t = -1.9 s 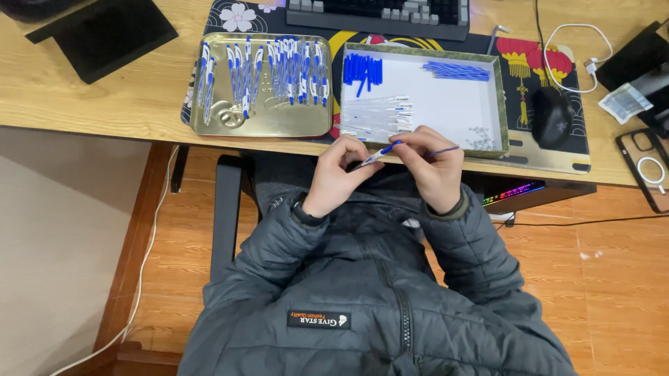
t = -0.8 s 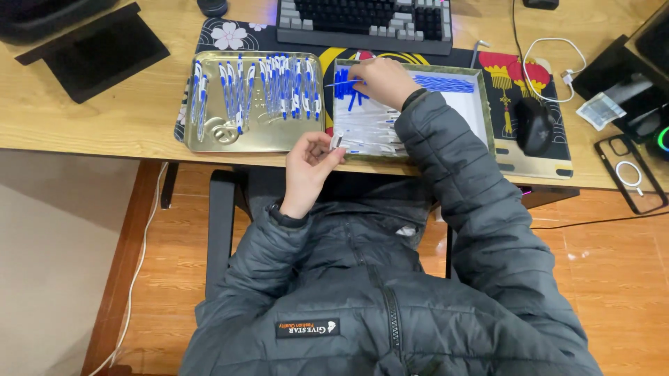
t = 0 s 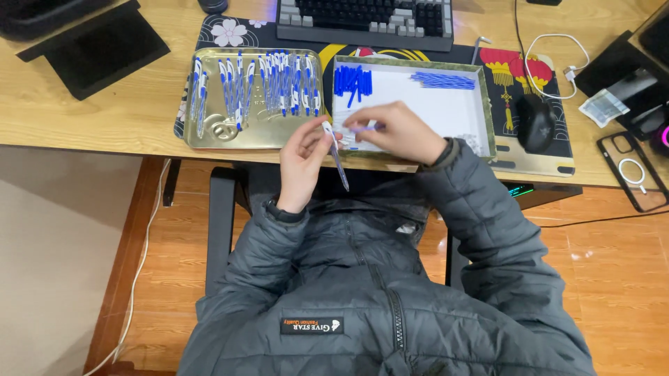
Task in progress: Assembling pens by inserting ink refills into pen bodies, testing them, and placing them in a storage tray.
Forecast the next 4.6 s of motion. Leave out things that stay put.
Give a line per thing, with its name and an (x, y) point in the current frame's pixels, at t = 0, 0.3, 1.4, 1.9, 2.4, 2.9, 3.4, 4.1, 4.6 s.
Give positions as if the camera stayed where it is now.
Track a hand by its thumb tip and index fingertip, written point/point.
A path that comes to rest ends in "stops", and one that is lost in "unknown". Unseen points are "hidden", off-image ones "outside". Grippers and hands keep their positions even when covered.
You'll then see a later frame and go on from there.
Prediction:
thin blue ink refill: (364, 128) (376, 164) (430, 114) (409, 103) (399, 101) (365, 133) (401, 104) (456, 110) (376, 154)
clear pen barrel with white clip: (337, 157) (347, 160) (400, 105) (385, 83) (384, 92) (363, 119) hidden hidden hidden
blue ink refill: hidden hidden (370, 148) (339, 116) (327, 109) (328, 103) (355, 123) (350, 116) (363, 136)
left hand: (328, 137)/(323, 115) (331, 137)/(329, 123) (361, 158)/(367, 153) (334, 141)/(339, 139) (326, 135)/(329, 133) (325, 134)/(329, 130) (338, 140)/(341, 138) (338, 138)/(341, 136) (352, 150)/(356, 147)
right hand: (353, 128)/(340, 121) (352, 166)/(343, 151) (388, 115)/(386, 103) (392, 98)/(382, 81) (399, 103)/(376, 88) (364, 128)/(362, 126) (370, 104)/(365, 105) (458, 130)/(470, 133) (367, 142)/(364, 137)

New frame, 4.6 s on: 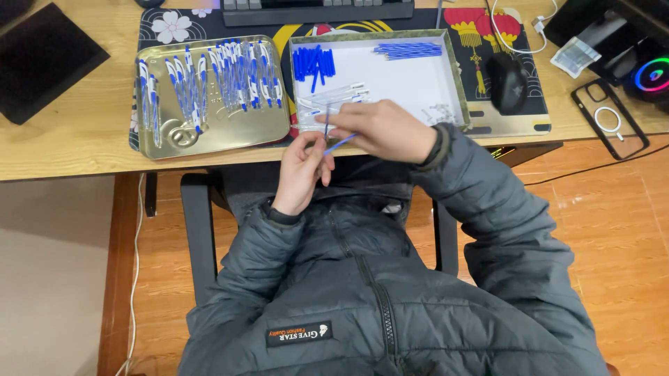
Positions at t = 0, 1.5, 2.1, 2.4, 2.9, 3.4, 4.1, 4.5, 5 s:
thin blue ink refill: (342, 143) hidden hidden (445, 44) (467, 134) (474, 152) (416, 173) (436, 162) (394, 147)
blue ink refill: (327, 125) (407, 52) (405, 48) hidden hidden hidden hidden hidden hidden
clear pen barrel with white clip: (176, 88) (176, 88) (176, 88) (176, 88) (171, 95) (164, 93) (320, 156) (375, 168) (333, 152)
blue pen plunger: hidden hidden hidden hidden hidden hidden (364, 161) (414, 153) (343, 136)
left hand: (320, 140)/(324, 136) (297, 131)/(310, 136) (207, 113)/(221, 111) (190, 119)/(186, 111) (186, 127)/(179, 123) (179, 121)/(171, 127) (274, 147)/(279, 141) (338, 176)/(349, 172) (326, 148)/(340, 145)
right hand: (331, 132)/(327, 127) (416, 55)/(421, 45) (421, 45)/(430, 40) (435, 44)/(432, 57) (439, 127)/(428, 129) (446, 142)/(434, 145) (381, 172)/(377, 147) (396, 152)/(392, 148) (382, 151)/(364, 147)

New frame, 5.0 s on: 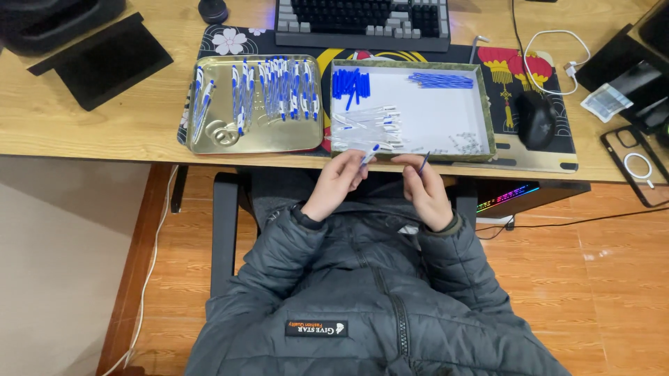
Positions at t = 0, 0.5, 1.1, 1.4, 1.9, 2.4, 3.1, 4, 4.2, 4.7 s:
thin blue ink refill: (423, 163) (416, 185) (404, 191) (419, 180) (433, 165) (425, 172) (466, 117) (376, 65) (375, 66) (370, 122)
clear pen barrel with white clip: (365, 162) (372, 172) (372, 170) (375, 168) (370, 169) (373, 178) (378, 164) (378, 163) (380, 165) (343, 153)
blue pen plunger: (375, 148) (369, 144) (365, 147) (373, 159) (379, 161) (393, 168) (412, 105) (374, 81) stops
left hand: (358, 158)/(371, 156) (372, 163)/(374, 153) (371, 165)/(366, 152) (376, 173)/(373, 161) (377, 175)/(371, 164) (382, 179)/(375, 172) (376, 172)/(381, 165) (378, 171)/(381, 167) (378, 172)/(386, 169) (339, 144)/(340, 133)
right hand: (411, 166)/(394, 160) (390, 176)/(383, 175) (382, 174)/(376, 166) (392, 173)/(386, 169) (420, 160)/(399, 156) (390, 169)/(393, 164) (422, 114)/(427, 111) (378, 81)/(390, 90) (370, 77)/(387, 89) (359, 126)/(352, 118)

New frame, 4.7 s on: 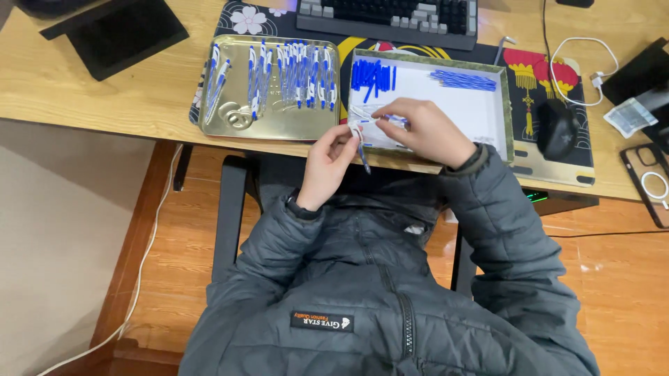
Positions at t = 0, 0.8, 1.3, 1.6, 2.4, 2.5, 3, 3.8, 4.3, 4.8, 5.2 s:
thin blue ink refill: (392, 119) (447, 108) (440, 103) (535, 61) (380, 119) (386, 119) (406, 116) (483, 124) (432, 172) (453, 139) (467, 118)
clear pen barrel with white clip: (361, 148) (382, 120) (391, 122) (474, 52) (380, 123) (380, 124) hidden hidden hidden hidden hidden
blue ink refill: hidden hidden (385, 147) (383, 130) (339, 109) (339, 109) (363, 117) (383, 127) (406, 151) (456, 79) (458, 83)
left hand: (356, 139)/(359, 127) (346, 133)/(348, 124) (384, 161)/(393, 161) (378, 156)/(388, 153) (345, 133)/(357, 130) (345, 133)/(357, 130) (363, 144)/(369, 146) (379, 155)/(388, 156) (393, 170)/(403, 167) (387, 173)/(398, 174) (389, 173)/(398, 176)
right hand: (381, 123)/(373, 114) (403, 125)/(402, 109) (388, 113)/(390, 104) (473, 53)/(471, 46) (388, 128)/(392, 121) (394, 129)/(395, 121) (381, 116)/(374, 108) (480, 145)/(489, 144) (408, 160)/(403, 152) (473, 78)/(479, 87) (477, 87)/(486, 85)

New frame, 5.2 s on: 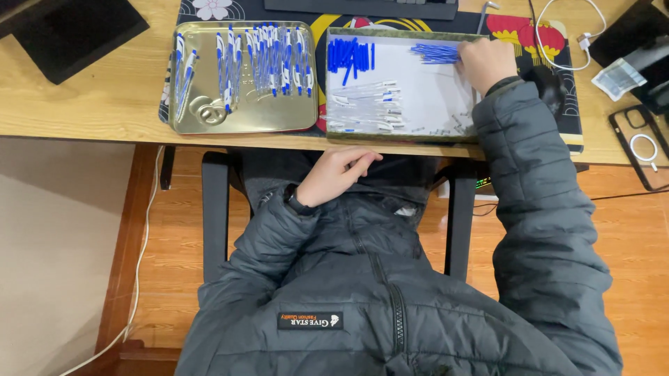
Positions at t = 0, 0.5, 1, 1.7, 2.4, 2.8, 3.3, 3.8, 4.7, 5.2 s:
thin blue ink refill: (449, 92) (463, 67) (433, 129) (429, 153) (446, 121) (438, 145) (434, 121) (420, 144) (406, 144) (400, 163)
clear pen barrel with white clip: (185, 86) (185, 86) (185, 86) (180, 67) (207, 64) (388, 163) (379, 147) (362, 140) (358, 149) (363, 152)
blue pen plunger: hidden hidden hidden hidden hidden (424, 146) (392, 130) (376, 122) (367, 123) (355, 116)
left hand: (371, 158)/(380, 160) (243, 98)/(242, 88) (236, 93)/(227, 88) (196, 79)/(189, 79) (212, 78)/(202, 49) (380, 171)/(393, 154) (369, 149)/(378, 149) (367, 149)/(365, 133) (350, 135)/(375, 139) (361, 139)/(364, 127)
right hand: (459, 58)/(469, 54) (457, 70)/(464, 67) (423, 130)/(417, 119) (418, 151)/(414, 145) (439, 129)/(427, 115) (409, 144)/(406, 135) (420, 134)/(400, 125) (414, 140)/(396, 142) (405, 138)/(391, 142) (383, 152)/(374, 144)

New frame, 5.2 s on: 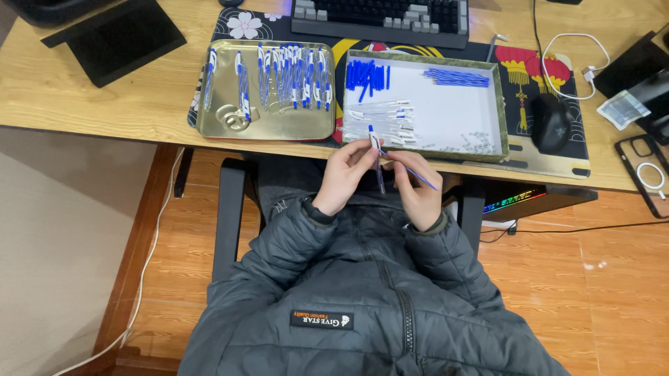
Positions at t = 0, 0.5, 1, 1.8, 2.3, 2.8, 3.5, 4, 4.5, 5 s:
thin blue ink refill: (412, 172) (416, 176) (426, 166) (419, 167) (458, 169) (434, 168) (439, 174) (421, 170) (406, 98) (402, 58)
clear pen barrel with white clip: (377, 161) (380, 162) (383, 164) (384, 170) (398, 176) (381, 168) (376, 167) (360, 156) (339, 139) (343, 136)
blue pen plunger: (371, 128) (376, 139) (383, 153) (397, 161) (416, 163) (402, 169) (399, 168) (383, 157) (384, 103) (397, 74)
left hand: (376, 150)/(379, 139) (381, 159)/(379, 147) (389, 167)/(386, 154) (391, 175)/(385, 165) (398, 183)/(403, 172) (396, 176)/(399, 168) (389, 170)/(390, 168) (379, 159)/(379, 154) (350, 137)/(360, 140) (354, 136)/(362, 142)
right hand: (397, 162)/(389, 154) (395, 164)/(387, 157) (414, 158)/(397, 160) (390, 164)/(390, 154) (429, 156)/(421, 152) (409, 159)/(403, 156) (410, 160)/(407, 157) (392, 165)/(393, 157) (395, 107)/(394, 102) (413, 72)/(416, 79)

